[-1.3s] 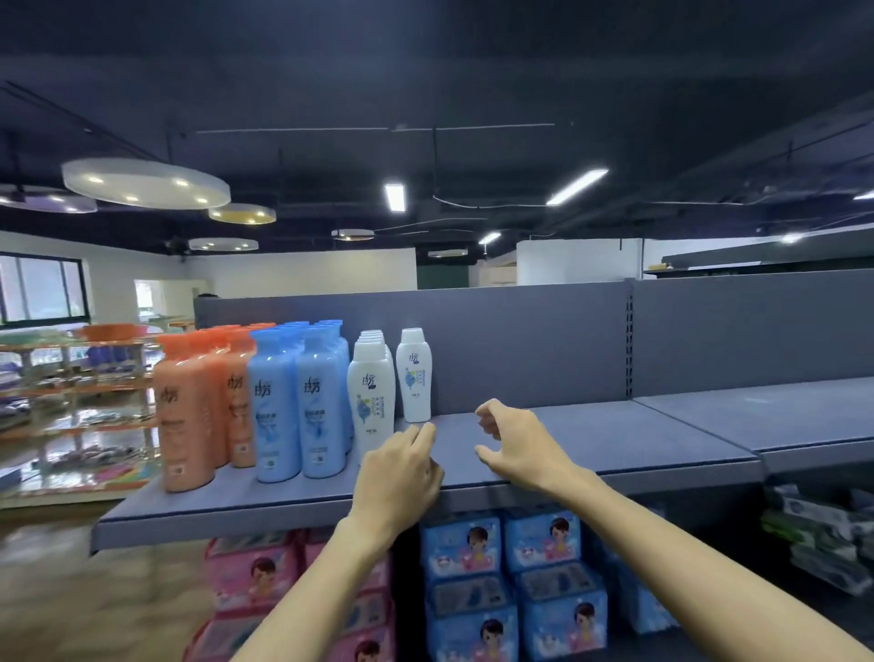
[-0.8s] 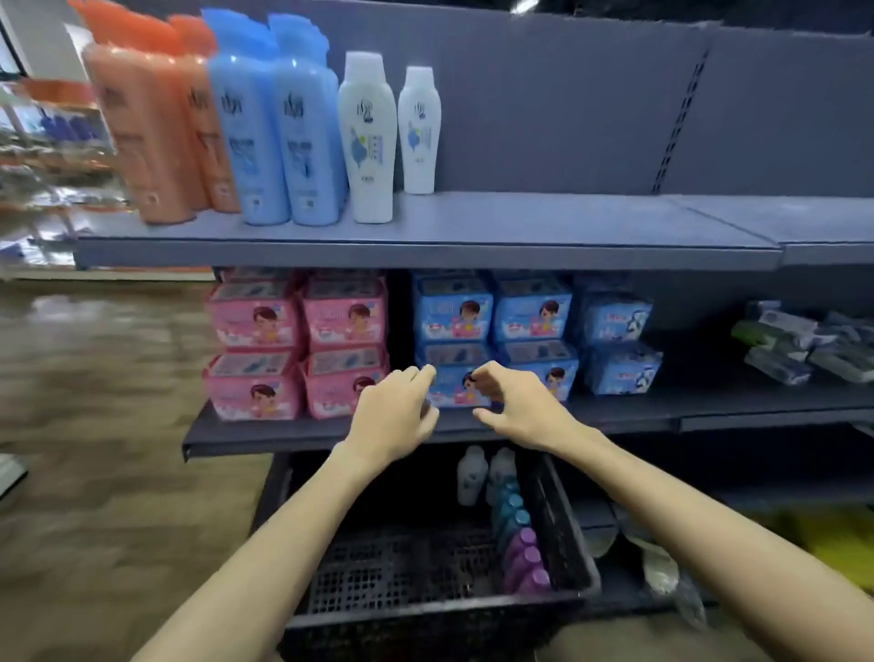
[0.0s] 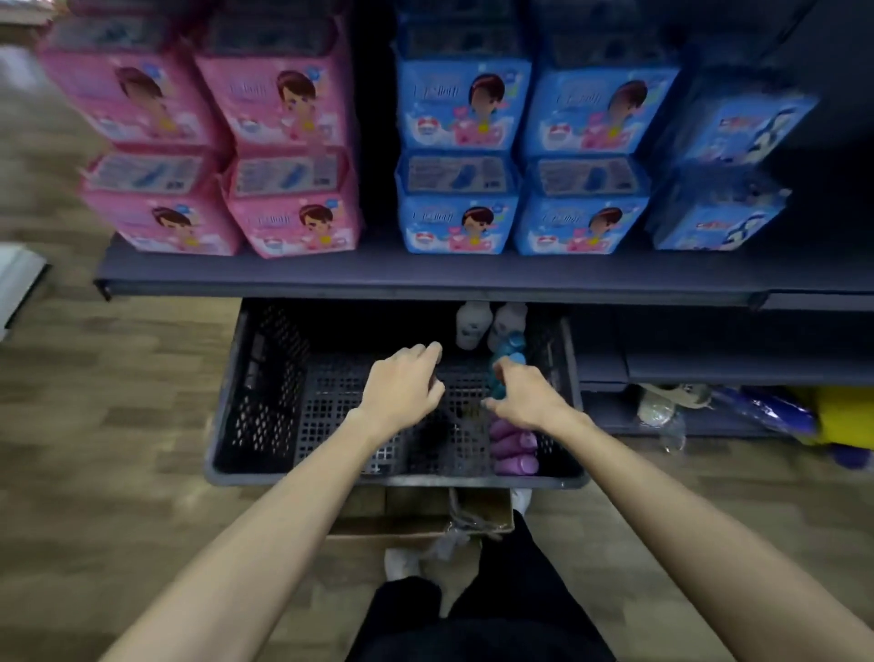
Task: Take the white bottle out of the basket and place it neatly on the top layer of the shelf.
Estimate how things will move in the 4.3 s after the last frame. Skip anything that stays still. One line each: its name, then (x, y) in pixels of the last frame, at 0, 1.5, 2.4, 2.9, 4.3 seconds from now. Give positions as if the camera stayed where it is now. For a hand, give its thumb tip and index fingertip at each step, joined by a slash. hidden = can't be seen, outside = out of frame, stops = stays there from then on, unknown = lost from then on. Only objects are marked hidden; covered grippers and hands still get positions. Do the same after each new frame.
white shampoo bottle: (472, 325) (478, 352) (481, 290) outside outside
left hand: (439, 373)/(435, 359) (449, 387)/(444, 370) (438, 306)/(429, 295) outside outside
right hand: (484, 400)/(495, 368) (498, 361)/(494, 342) (472, 298)/(487, 232) unknown

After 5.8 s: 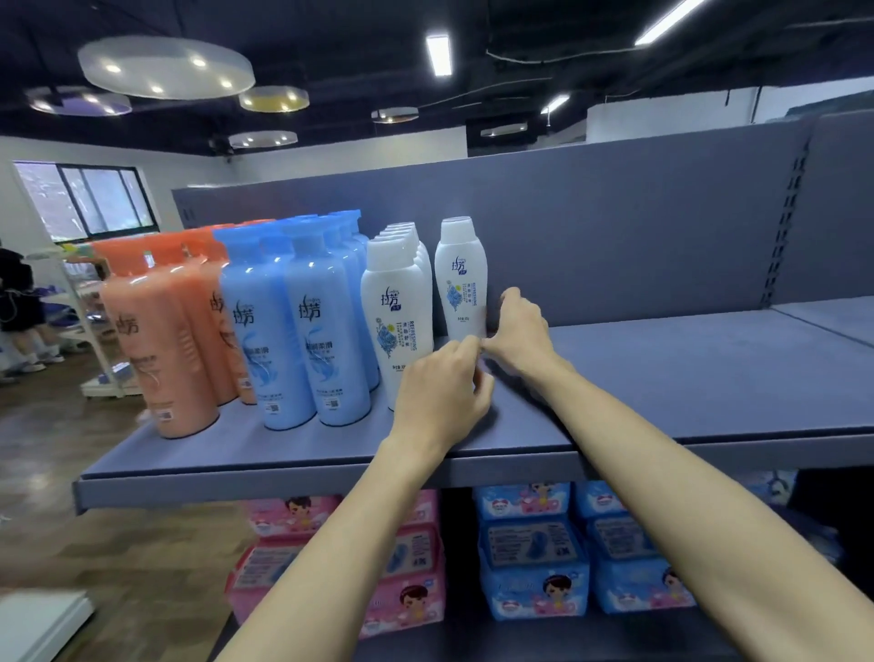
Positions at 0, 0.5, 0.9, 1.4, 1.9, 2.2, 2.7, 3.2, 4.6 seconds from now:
left hand: (475, 371)/(464, 373) (500, 416)/(477, 403) (514, 550)/(497, 533) outside outside outside outside outside outside
right hand: (482, 342)/(501, 318) (539, 383)/(538, 346) (558, 519)/(544, 465) outside outside outside outside outside outside

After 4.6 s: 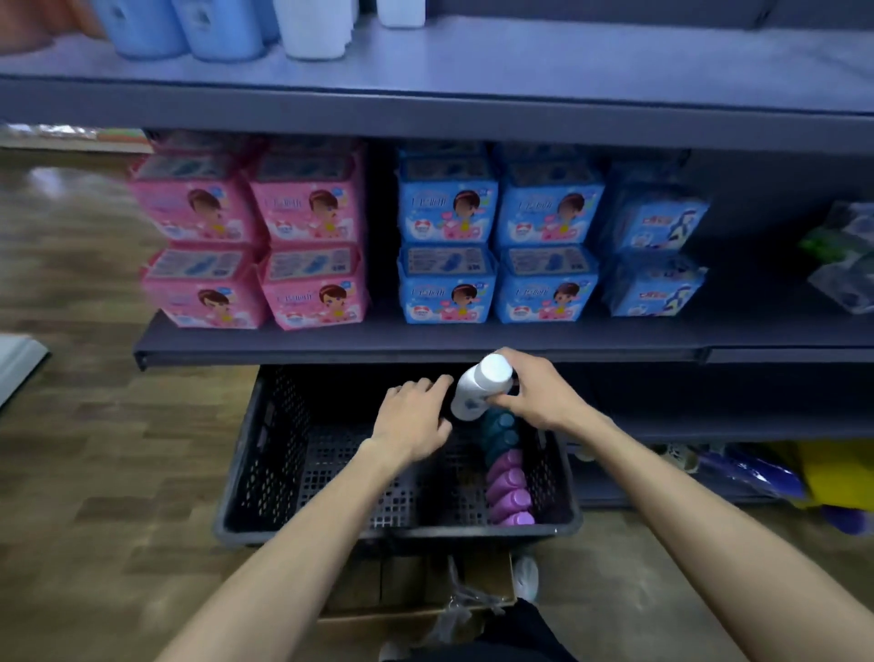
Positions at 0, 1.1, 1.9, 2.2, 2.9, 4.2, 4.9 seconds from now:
white shampoo bottle: (479, 388) (476, 102) outside outside outside outside outside
left hand: (447, 416)/(447, 374) (426, 144)/(421, 116) outside outside outside outside (333, 46)/outside
right hand: (487, 402)/(490, 377) (479, 44)/outside outside (435, 47)/outside (403, 38)/outside (396, 11)/outside outside

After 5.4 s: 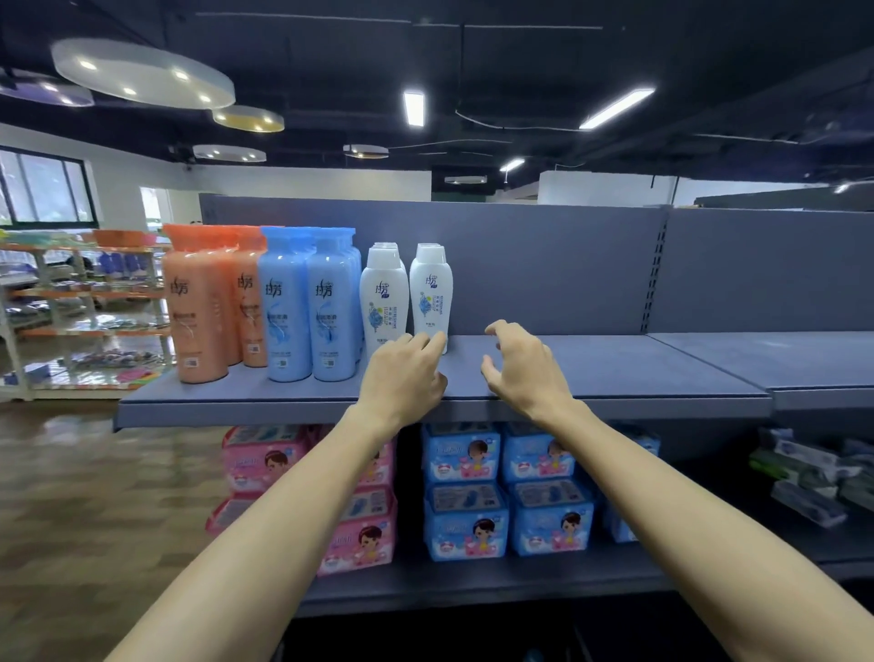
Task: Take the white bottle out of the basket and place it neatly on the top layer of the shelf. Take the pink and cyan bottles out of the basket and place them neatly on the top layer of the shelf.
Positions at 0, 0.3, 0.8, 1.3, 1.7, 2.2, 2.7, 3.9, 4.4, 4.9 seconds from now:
pink bottle: hidden hidden outside outside outside outside outside outside outside (489, 608)
left hand: (425, 374)/(427, 360) (443, 410)/(446, 396) (457, 544)/(460, 514) outside/(484, 634) outside outside outside outside outside (455, 608)/(453, 596)
right hand: (486, 356)/(491, 333) (502, 395)/(505, 377) (519, 540)/(522, 520) outside outside outside outside outside outside (494, 610)/(496, 584)

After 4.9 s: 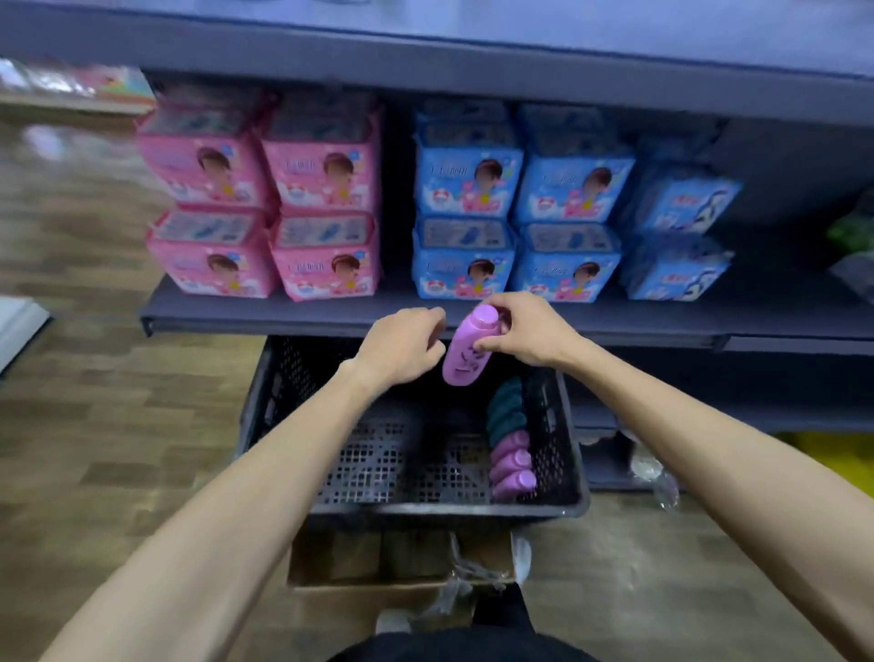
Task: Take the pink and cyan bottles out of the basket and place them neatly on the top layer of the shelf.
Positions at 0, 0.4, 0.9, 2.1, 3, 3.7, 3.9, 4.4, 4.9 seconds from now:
pink bottle: (470, 347) (481, 241) (508, 87) outside outside stops
left hand: (435, 342)/(434, 332) (444, 257)/(445, 235) (465, 80)/(449, 51) outside outside outside outside outside (455, 296)/(458, 281)
right hand: (476, 348)/(483, 325) (480, 230)/(495, 191) (510, 40)/outside outside outside outside outside (595, 14)/outside (532, 301)/(552, 270)

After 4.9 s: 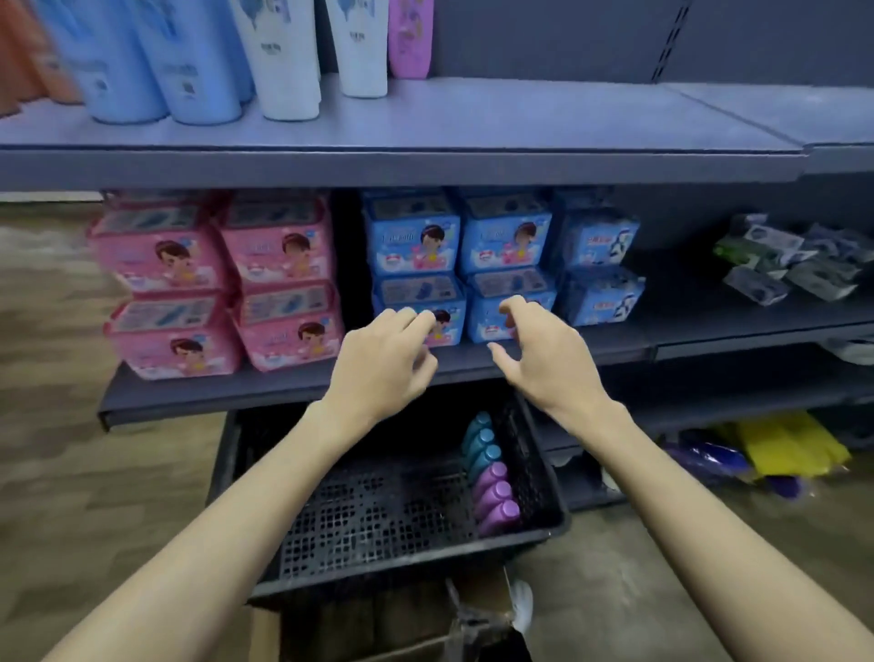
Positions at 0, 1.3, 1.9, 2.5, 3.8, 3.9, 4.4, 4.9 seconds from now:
pink bottle: (498, 517) (486, 512) (451, 508) (451, 485) (444, 144) (443, 59) outside outside
left hand: (423, 350)/(423, 336) (442, 504)/(440, 494) (429, 507)/(422, 500) (420, 491)/(413, 481) (415, 203)/(395, 192) (411, 158)/(391, 143) (409, 68)/(403, 33) (406, 81)/(399, 60)
right hand: (490, 344)/(502, 315) (497, 512)/(493, 513) (470, 504)/(455, 498) (464, 496)/(458, 482) (449, 180)/(459, 134) (449, 126)/(459, 76) outside (442, 111)/(461, 62)

